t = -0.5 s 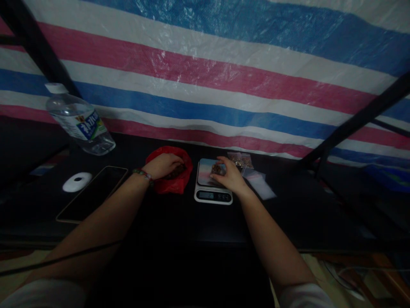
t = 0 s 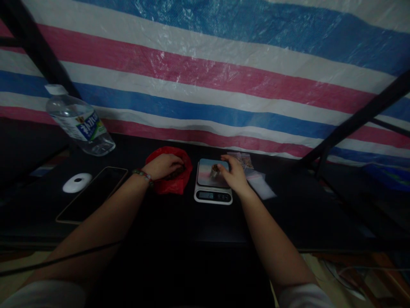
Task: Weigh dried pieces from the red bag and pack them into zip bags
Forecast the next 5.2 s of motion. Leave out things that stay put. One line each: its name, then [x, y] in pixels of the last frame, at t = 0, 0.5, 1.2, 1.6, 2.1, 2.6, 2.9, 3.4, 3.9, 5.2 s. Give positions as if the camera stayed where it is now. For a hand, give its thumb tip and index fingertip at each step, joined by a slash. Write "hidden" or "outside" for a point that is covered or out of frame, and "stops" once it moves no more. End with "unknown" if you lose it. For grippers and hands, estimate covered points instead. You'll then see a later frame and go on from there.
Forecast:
small dark dried piece: hidden hidden hidden hidden hidden hidden [181, 166] [208, 159] [213, 166] hidden
left hand: [181, 166]/[184, 166] [181, 174]/[183, 168] [182, 168]/[186, 167] [182, 168]/[185, 165] [183, 168]/[185, 167] [181, 167]/[186, 164] [181, 166]/[181, 167] [211, 163]/[212, 164] [214, 168]/[216, 170] [180, 173]/[183, 172]
right hand: [219, 165]/[220, 157] [224, 162]/[223, 157] [225, 162]/[223, 158] [225, 162]/[223, 158] [225, 162]/[223, 159] [224, 163]/[222, 159] [225, 163]/[222, 160] [218, 172]/[218, 157] [217, 175]/[218, 156] [220, 167]/[219, 157]

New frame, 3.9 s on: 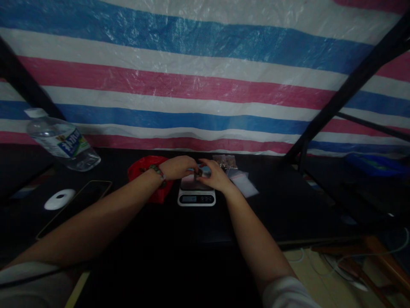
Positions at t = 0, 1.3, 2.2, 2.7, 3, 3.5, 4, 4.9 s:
left hand: [194, 172]/[197, 174] [163, 180]/[167, 179] [164, 178]/[167, 178] [164, 178]/[167, 178] [164, 178]/[167, 178] [164, 178]/[167, 178] [164, 178]/[167, 178] [162, 182]/[167, 180]
right hand: [198, 179]/[198, 160] [200, 171]/[199, 161] [199, 177]/[197, 169] [199, 175]/[198, 166] [198, 175]/[197, 166] [201, 172]/[202, 158] [198, 178]/[198, 160] [215, 163]/[213, 156]

